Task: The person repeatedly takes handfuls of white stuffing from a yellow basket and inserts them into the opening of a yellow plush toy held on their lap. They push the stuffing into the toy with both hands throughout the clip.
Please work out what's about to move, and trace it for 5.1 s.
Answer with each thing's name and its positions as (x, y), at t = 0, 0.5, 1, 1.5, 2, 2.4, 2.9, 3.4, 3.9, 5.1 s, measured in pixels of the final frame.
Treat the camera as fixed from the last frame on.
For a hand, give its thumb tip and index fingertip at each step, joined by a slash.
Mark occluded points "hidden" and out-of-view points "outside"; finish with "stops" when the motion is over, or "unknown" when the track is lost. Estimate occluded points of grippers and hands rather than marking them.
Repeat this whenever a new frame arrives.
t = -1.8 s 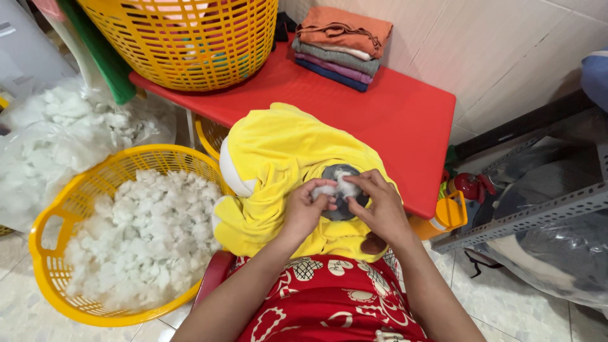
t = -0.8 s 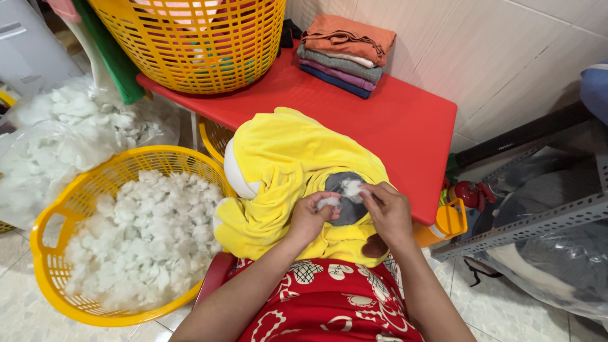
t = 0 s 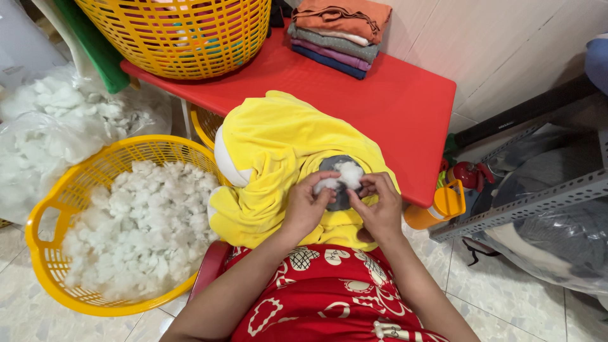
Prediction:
white stuffing clump: (327, 185) (334, 193) (316, 195) (288, 181) (135, 208) hidden hidden hidden hidden hidden
left hand: (330, 191)/(338, 176) (327, 188)/(332, 174) (318, 203)/(317, 186) (289, 184)/(289, 173) (145, 201)/(135, 195) (136, 216)/(126, 216) (293, 188)/(295, 167) (323, 215)/(322, 188) (334, 190)/(332, 183) (337, 183)/(339, 172)
right hand: (349, 192)/(361, 179) (349, 208)/(346, 199) (320, 219)/(320, 209) (340, 199)/(330, 185) (339, 199)/(329, 186) (343, 205)/(341, 182) (336, 207)/(335, 185) (362, 184)/(360, 161) (345, 180)/(344, 168) (345, 185)/(345, 160)

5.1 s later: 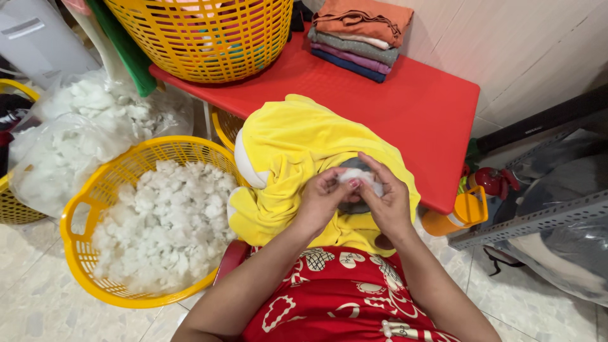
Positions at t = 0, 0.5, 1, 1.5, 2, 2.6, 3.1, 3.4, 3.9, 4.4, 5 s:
white stuffing clump: (357, 178) (350, 195) (325, 190) (314, 201) (174, 187) hidden hidden hidden hidden hidden hidden
left hand: (353, 182)/(355, 172) (338, 186)/(340, 186) (316, 178)/(319, 176) (298, 175)/(328, 174) (146, 183)/(170, 176) (208, 189)/(184, 189) (181, 194)/(160, 191) (264, 154)/(264, 146) (350, 198)/(335, 165) (353, 204)/(337, 169) (360, 187)/(350, 153)
right hand: (360, 184)/(360, 160) (356, 198)/(357, 194) (412, 178)/(413, 175) (313, 224)/(309, 180) (312, 220)/(308, 177) (351, 199)/(350, 174) (398, 195)/(407, 168) (366, 198)/(371, 173) (350, 177)/(360, 166) (376, 177)/(373, 172) (364, 187)/(369, 165)

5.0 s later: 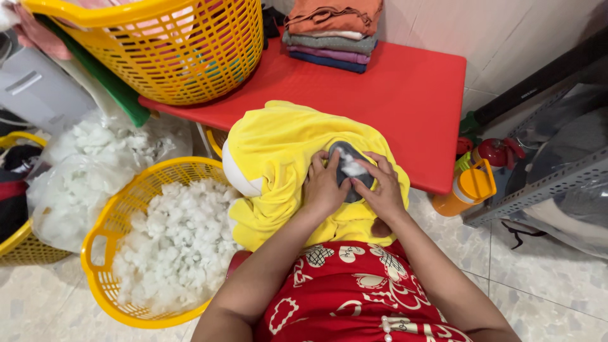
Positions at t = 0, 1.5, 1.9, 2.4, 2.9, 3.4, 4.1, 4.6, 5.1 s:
white stuffing clump: (351, 166) (360, 175) (357, 171) (354, 170) (371, 168) (397, 159) (365, 171) (388, 165) (402, 165)
left hand: (350, 183)/(335, 151) (351, 190)/(348, 171) (354, 192)/(341, 163) (352, 190)/(341, 165) (353, 189)/(345, 165) (350, 187)/(338, 162) (356, 187)/(348, 159) (357, 189)/(349, 160) (357, 188)/(344, 159)
right hand: (353, 183)/(355, 161) (353, 186)/(354, 168) (362, 183)/(360, 171) (361, 173)/(359, 170) (391, 156)/(380, 156) (400, 155)/(390, 153) (365, 163)/(363, 163) (393, 157)/(387, 162) (410, 159)/(406, 161)

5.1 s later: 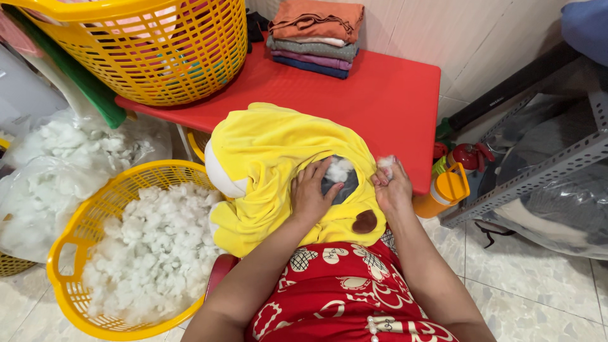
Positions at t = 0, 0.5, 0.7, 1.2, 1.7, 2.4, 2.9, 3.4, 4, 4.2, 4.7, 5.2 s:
white stuffing clump: (386, 165) (346, 167) (342, 174) (385, 159) (296, 170) hidden hidden hidden hidden hidden hidden hidden
white stuffing clump: hidden hidden hidden hidden hidden hidden (338, 170) (340, 166) (335, 169) (336, 173) (315, 163) (316, 191)
left hand: (342, 187)/(330, 159) (341, 188)/(329, 159) (341, 190)/(326, 156) (341, 187)/(323, 154) (300, 166)/(300, 152) (126, 211)/(118, 207) (332, 188)/(319, 172) (324, 169)/(325, 166) (321, 181)/(319, 168) (343, 182)/(330, 167) (311, 160)/(310, 157) (321, 191)/(317, 187)
right hand: (393, 160)/(389, 161) (339, 171)/(350, 160) (342, 177)/(344, 167) (378, 158)/(376, 158) (296, 189)/(294, 156) (346, 161)/(345, 149) (345, 182)/(346, 169) (340, 176)/(345, 165) (346, 191)/(342, 166) (345, 192)/(343, 165) (348, 188)/(346, 165) (330, 181)/(341, 171)

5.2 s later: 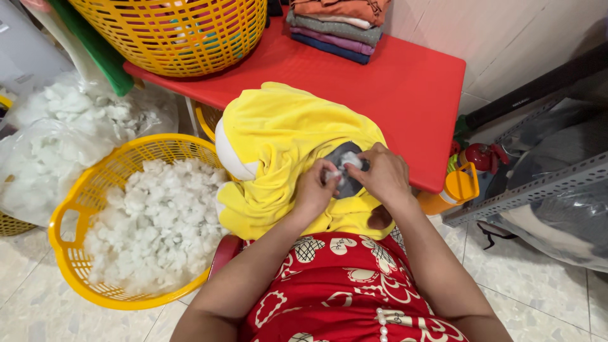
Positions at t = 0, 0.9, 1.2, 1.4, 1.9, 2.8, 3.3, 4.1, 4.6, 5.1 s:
yellow plush toy: (300, 161) (305, 161) (312, 158) (311, 160) (311, 162) (309, 161) (308, 165) (313, 162) stops
white stuffing clump: (332, 177) (344, 166) (331, 174) (332, 171) (328, 174) (318, 178) (327, 163) (289, 166) hidden hidden
left hand: (338, 178)/(334, 173) (334, 164)/(342, 157) (336, 169)/(340, 164) (340, 170)/(343, 158) (338, 173)/(336, 158) (328, 176)/(328, 171) (337, 164)/(335, 154) (303, 160)/(303, 154) (158, 206)/(151, 216) (269, 157)/(272, 153)
right hand: (349, 168)/(361, 158) (356, 168)/(355, 165) (345, 179)/(343, 170) (358, 165)/(359, 151) (347, 154)/(352, 152) (349, 176)/(348, 159) (350, 165)/(354, 152) (342, 171)/(340, 165) (347, 177)/(346, 162) (359, 172)/(359, 166)

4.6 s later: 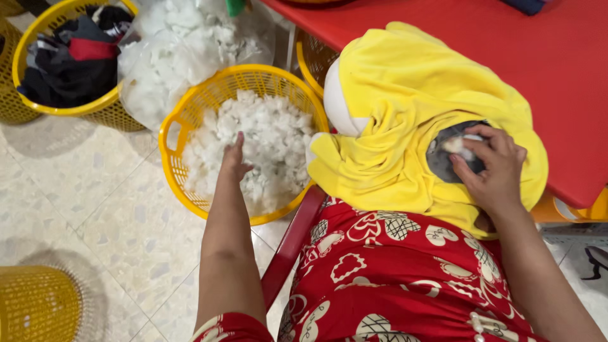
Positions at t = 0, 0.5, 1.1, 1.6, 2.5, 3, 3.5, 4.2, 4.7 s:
white stuffing clump: hidden (457, 145) (430, 118) (419, 143) (437, 147) (402, 129) hidden hidden hidden
left hand: (242, 135)/(233, 143) (374, 117)/(378, 114) (435, 127)/(429, 126) (419, 146)/(433, 132) (432, 142)/(433, 136) (423, 134)/(429, 120) (253, 115)/(242, 129) (454, 176)/(442, 135) (443, 175)/(428, 128)
right hand: (455, 165)/(460, 146) (472, 162)/(476, 156) (473, 165)/(488, 151) (461, 152)/(473, 138) (469, 165)/(476, 164) (427, 151)/(434, 125) (467, 147)/(478, 123) (462, 158)/(464, 139) (451, 153)/(460, 136)

